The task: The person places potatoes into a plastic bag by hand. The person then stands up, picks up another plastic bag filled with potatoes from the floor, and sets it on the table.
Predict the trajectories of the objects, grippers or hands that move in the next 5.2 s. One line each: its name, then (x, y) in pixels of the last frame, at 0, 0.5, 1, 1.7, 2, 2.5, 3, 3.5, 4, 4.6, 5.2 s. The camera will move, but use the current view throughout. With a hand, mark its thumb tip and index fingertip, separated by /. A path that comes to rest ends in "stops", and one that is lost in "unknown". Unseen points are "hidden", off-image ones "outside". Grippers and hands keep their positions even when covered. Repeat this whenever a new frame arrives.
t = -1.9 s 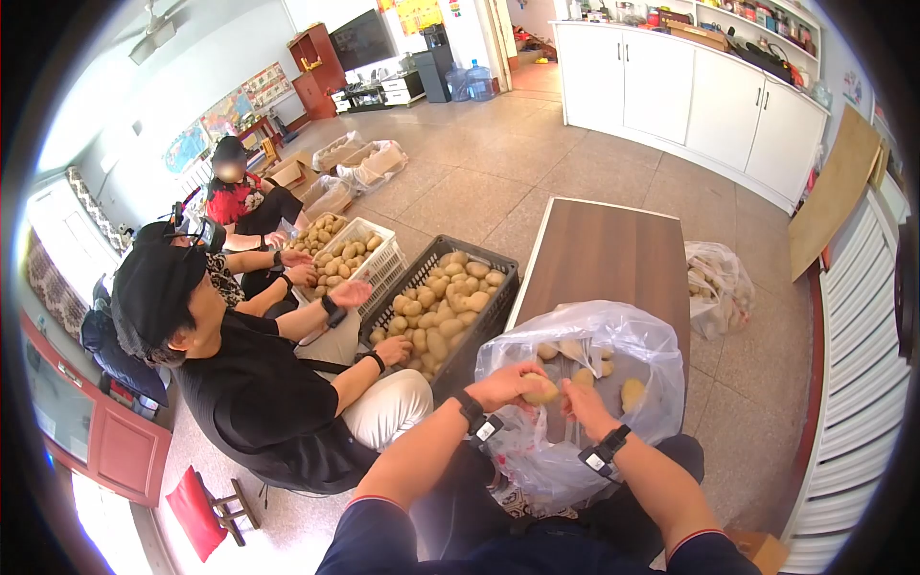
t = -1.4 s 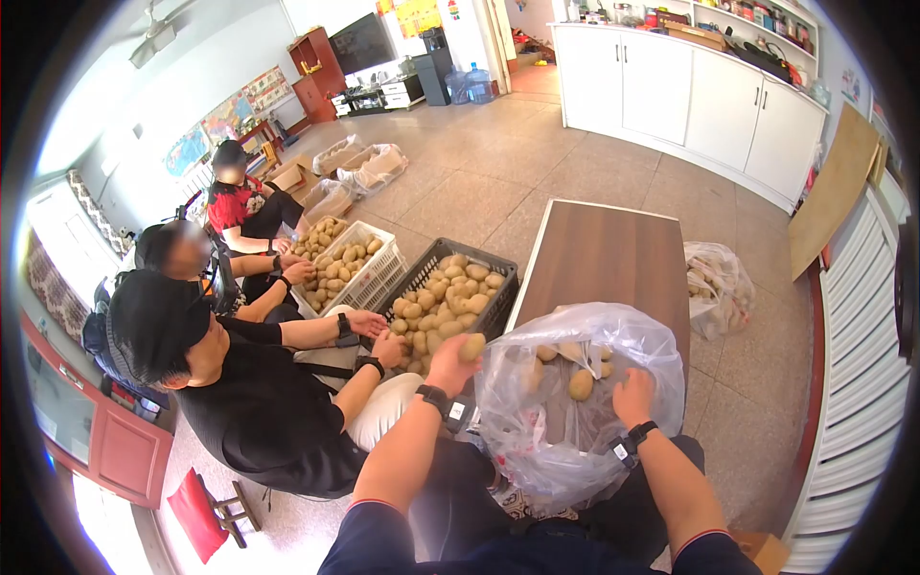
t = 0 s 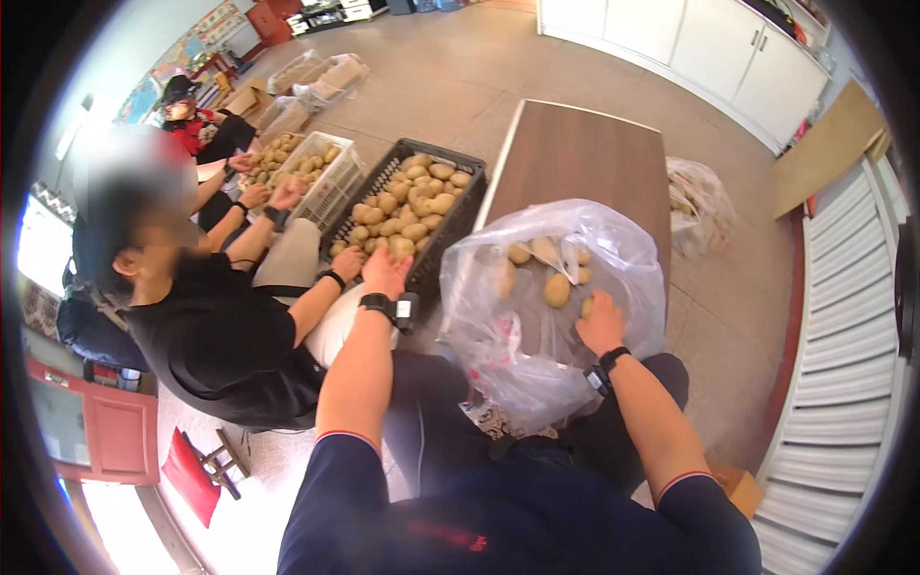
large oval potato: (589, 308) (573, 309) (524, 303) (503, 299) (470, 266) (401, 249) (382, 252) (376, 247) hidden hidden hidden
oval yellow potato: (556, 290) (556, 290) (556, 290) (554, 290) (554, 289) (552, 289) (553, 299) (553, 307) (560, 313) (530, 298) (497, 274)
left hand: (384, 240)/(387, 245) (424, 234)/(433, 235) (503, 265)/(504, 268) (508, 276)/(513, 283) (469, 244)/(479, 250) (391, 239)/(400, 238) (376, 246)/(378, 244) (386, 252)/(381, 246) (456, 238)/(460, 234) (522, 284)/(520, 279) (497, 257)/(503, 260)
right hand: (584, 317)/(595, 289) (583, 296)/(573, 292) (540, 293)/(525, 287) (530, 272)/(522, 290) (542, 289)/(542, 281) (556, 305)/(554, 279) (553, 311)/(551, 288) (555, 317)/(552, 294) (558, 321)/(559, 301) (541, 287)/(531, 294) (534, 283)/(531, 297)

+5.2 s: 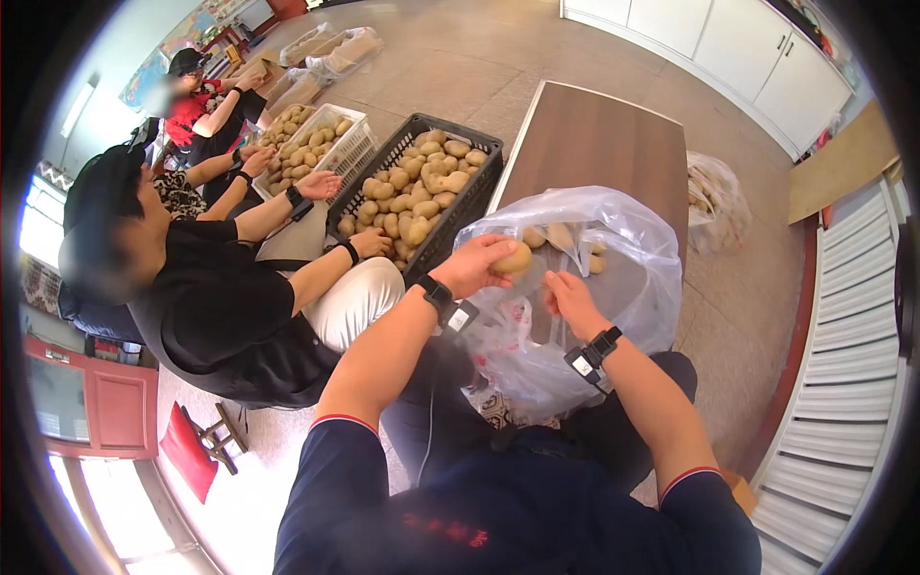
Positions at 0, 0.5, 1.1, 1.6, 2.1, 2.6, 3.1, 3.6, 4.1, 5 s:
translucent plastic bag: (571, 299) (571, 299) (571, 299) (574, 283) (565, 279) (562, 279) (563, 276) (558, 262) (556, 264) (558, 274)
oval yellow potato: (512, 259) (419, 225) hidden hidden hidden hidden hidden hidden hidden hidden
left hand: (514, 242)/(519, 245) (413, 212)/(418, 211) (422, 210)/(424, 211) (505, 236)/(510, 236) (493, 221)/(497, 207) (486, 214)/(487, 193) (484, 205)/(475, 174) (481, 208)/(473, 173) (484, 211)/(478, 180) unknown
right hand: (550, 270)/(546, 285) (586, 261)/(598, 259) (565, 254)/(572, 251) (574, 195)/(578, 208) (573, 205)/(581, 205) (562, 228)/(571, 227) (557, 242)/(555, 229) (545, 210)/(550, 198) (534, 214)/(542, 200) (535, 221)/(541, 215)

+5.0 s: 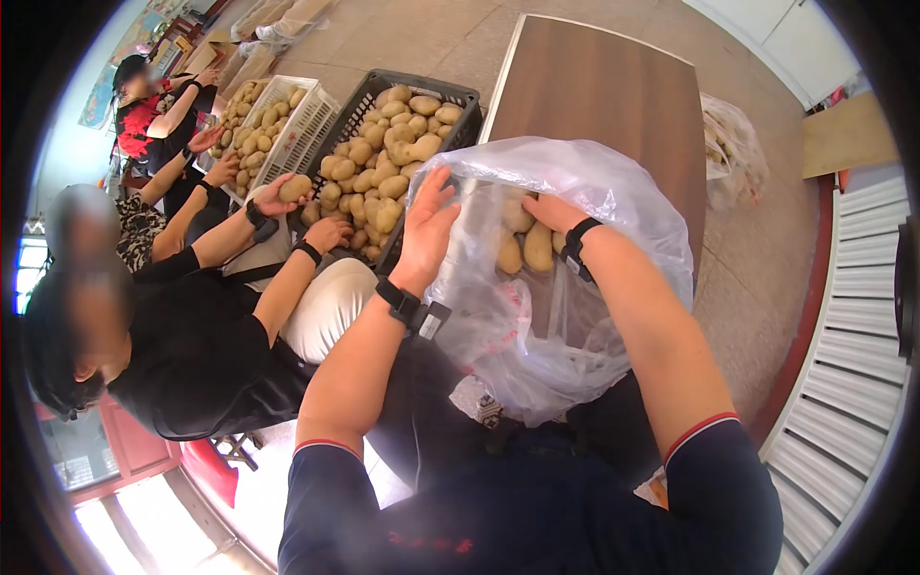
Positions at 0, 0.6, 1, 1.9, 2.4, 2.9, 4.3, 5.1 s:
pale oblong potato: hidden (602, 236) (601, 261) (598, 253) (524, 300) (464, 257) hidden hidden
plump potato: (559, 241) (559, 241) (559, 241) (559, 241) (559, 241) (559, 241) (582, 250) (579, 271)
right hand: (523, 198)/(531, 186) (521, 237)/(530, 206) (574, 217)/(586, 210) (596, 263)/(605, 236) (530, 280)/(527, 301) (532, 279)/(526, 287) (572, 292)/(575, 262) (562, 304)/(565, 274)

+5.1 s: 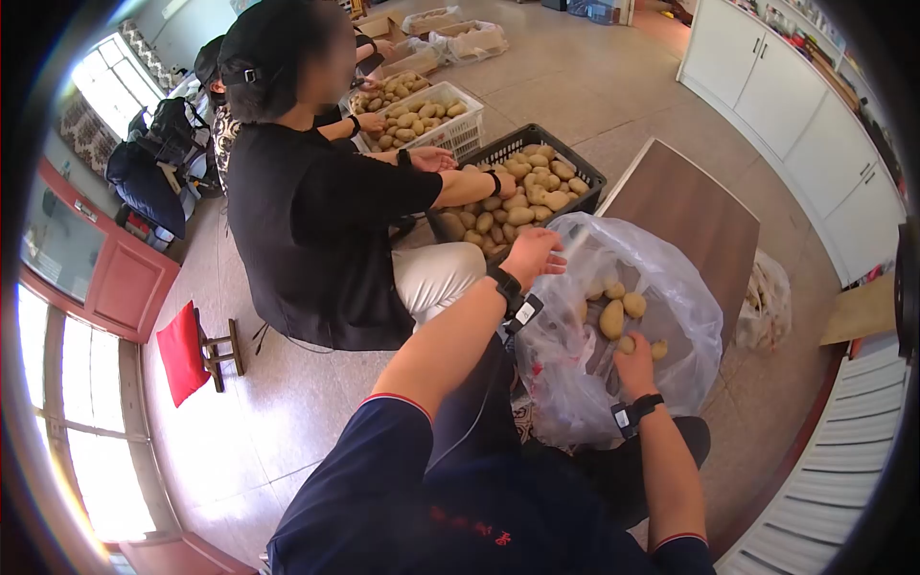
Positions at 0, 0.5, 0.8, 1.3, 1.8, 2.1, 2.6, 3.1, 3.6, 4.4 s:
plump potato: (627, 344) (614, 312) (602, 301) (591, 268) (534, 231) (517, 229) (504, 222) hidden hidden hidden
small potato: (658, 349) (658, 349) (658, 349) (658, 349) (648, 352) (642, 354) (632, 357) (628, 359) (612, 325) (595, 292)
left hand: (557, 232)/(559, 233) (599, 270)/(596, 276) (610, 283)/(608, 300) (591, 246)/(594, 261) (517, 208)/(528, 217) (497, 209)/(506, 217) (486, 215)/(490, 217) (495, 212)/(500, 215) (570, 232)/(574, 238) (602, 283)/(598, 287)
right hand: (619, 350)/(630, 327) (610, 310)/(605, 305) (611, 296)/(600, 297) (610, 313)/(606, 312) (646, 345)/(658, 323) (643, 356)/(649, 336) (632, 362)/(637, 349) (626, 364)/(632, 349) (623, 317)/(610, 325) (608, 309)/(601, 312)

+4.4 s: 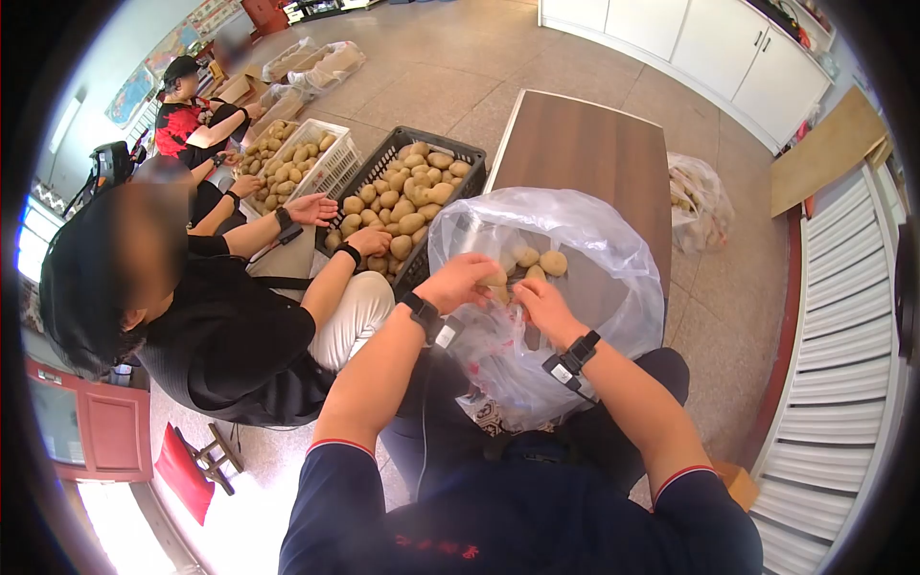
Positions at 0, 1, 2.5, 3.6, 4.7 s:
small potato: (493, 276) (395, 247) hidden hidden hidden
long tapered potato: (536, 276) (542, 286) hidden (515, 298) (411, 237)
left hand: (497, 263)/(498, 267) (382, 236)/(385, 232) (428, 235)/(432, 231) (513, 273)/(511, 278) (399, 225)/(408, 227)
right hand: (517, 284)/(513, 289) (543, 305)/(537, 289) (554, 335)/(546, 312) (529, 273)/(517, 290) (538, 282)/(528, 299)

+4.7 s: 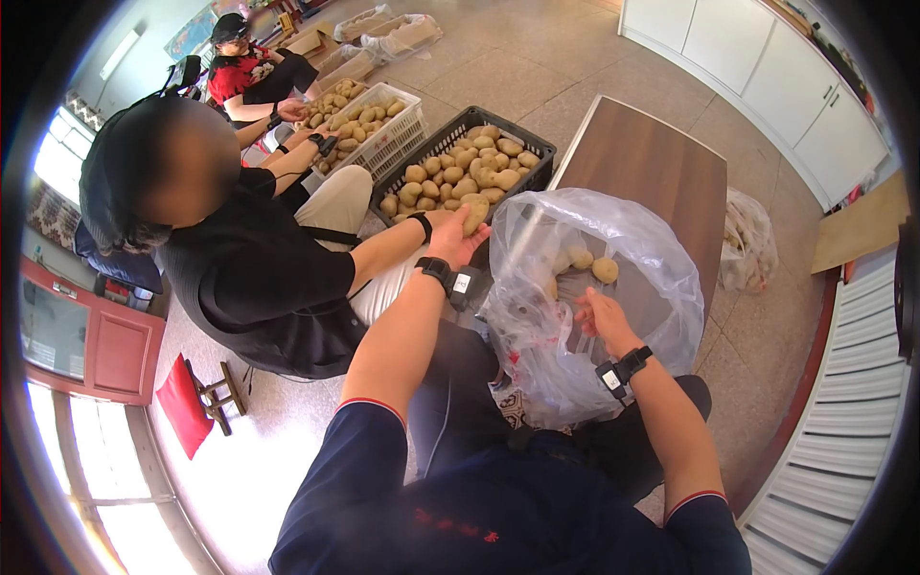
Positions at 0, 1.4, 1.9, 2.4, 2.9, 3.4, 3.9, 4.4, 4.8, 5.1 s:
round potato: (605, 269) (602, 268) (597, 289) (591, 318) (580, 301) (561, 290) (554, 286) (509, 236) (459, 222) (454, 222)
left hand: (466, 201)/(473, 205) (491, 199)/(498, 201) (524, 213)/(528, 216) (542, 232)/(542, 236) (554, 249)/(551, 253) (563, 263)/(563, 272) (565, 265)/(563, 278) (501, 214)/(512, 224) (450, 206)/(458, 210) (445, 206)/(453, 209)
right hand: (592, 285)/(577, 300) (605, 286)/(609, 261) (605, 296)/(602, 278) (595, 326)/(593, 300) (579, 304)/(578, 294) (575, 276)/(563, 301) (577, 277)/(564, 291) (583, 302)/(573, 314) (569, 318)/(563, 327) (571, 320)/(566, 328)

